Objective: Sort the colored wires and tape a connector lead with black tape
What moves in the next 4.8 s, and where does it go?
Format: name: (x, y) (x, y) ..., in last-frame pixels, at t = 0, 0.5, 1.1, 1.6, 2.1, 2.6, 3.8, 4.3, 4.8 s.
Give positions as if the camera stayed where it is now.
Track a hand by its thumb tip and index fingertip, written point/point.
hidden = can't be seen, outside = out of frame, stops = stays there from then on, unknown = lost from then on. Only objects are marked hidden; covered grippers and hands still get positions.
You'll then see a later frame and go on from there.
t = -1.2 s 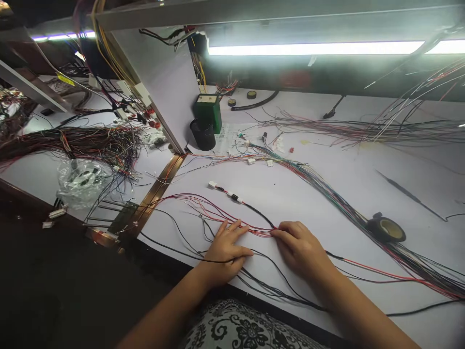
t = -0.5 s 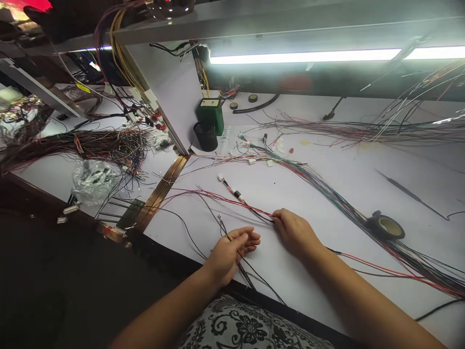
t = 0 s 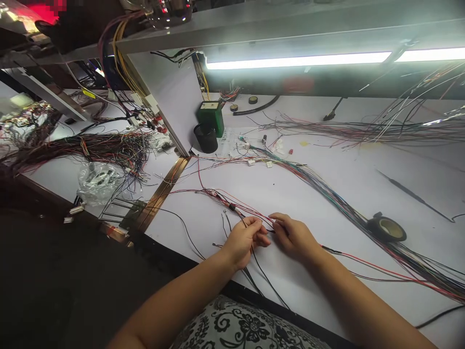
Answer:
red and black wire harness with white connector: (267, 223) (263, 222) (252, 227) (251, 221) (251, 221) (266, 219) (250, 228) (243, 221) (241, 215)
left hand: (262, 219)/(262, 223) (237, 209)/(243, 216) (198, 193)/(203, 190) (163, 172)/(164, 169) (179, 188)/(182, 186) (150, 177)/(148, 177) (132, 208)/(152, 199) (133, 265)/(157, 260) (86, 204)/(97, 188)
right hand: (277, 226)/(269, 219) (276, 228)/(266, 221) (236, 235)/(226, 221) (238, 229)/(233, 223) (221, 225)/(216, 218) (257, 236)/(244, 224) (217, 203)/(199, 202) (132, 125)/(152, 127) (109, 115)/(116, 116)

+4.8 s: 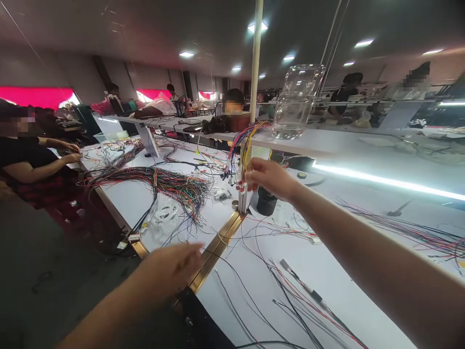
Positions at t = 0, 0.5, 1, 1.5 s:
yellow wire lead with connector: (245, 160) (295, 180) (270, 170) (261, 93)
left hand: (202, 243)/(208, 229) (269, 144)/(267, 131) (267, 144)/(263, 131) (267, 143)/(263, 130)
right hand: (247, 178)/(250, 180) (307, 213)/(311, 220) (269, 206)/(278, 217) (270, 53)/(245, 84)

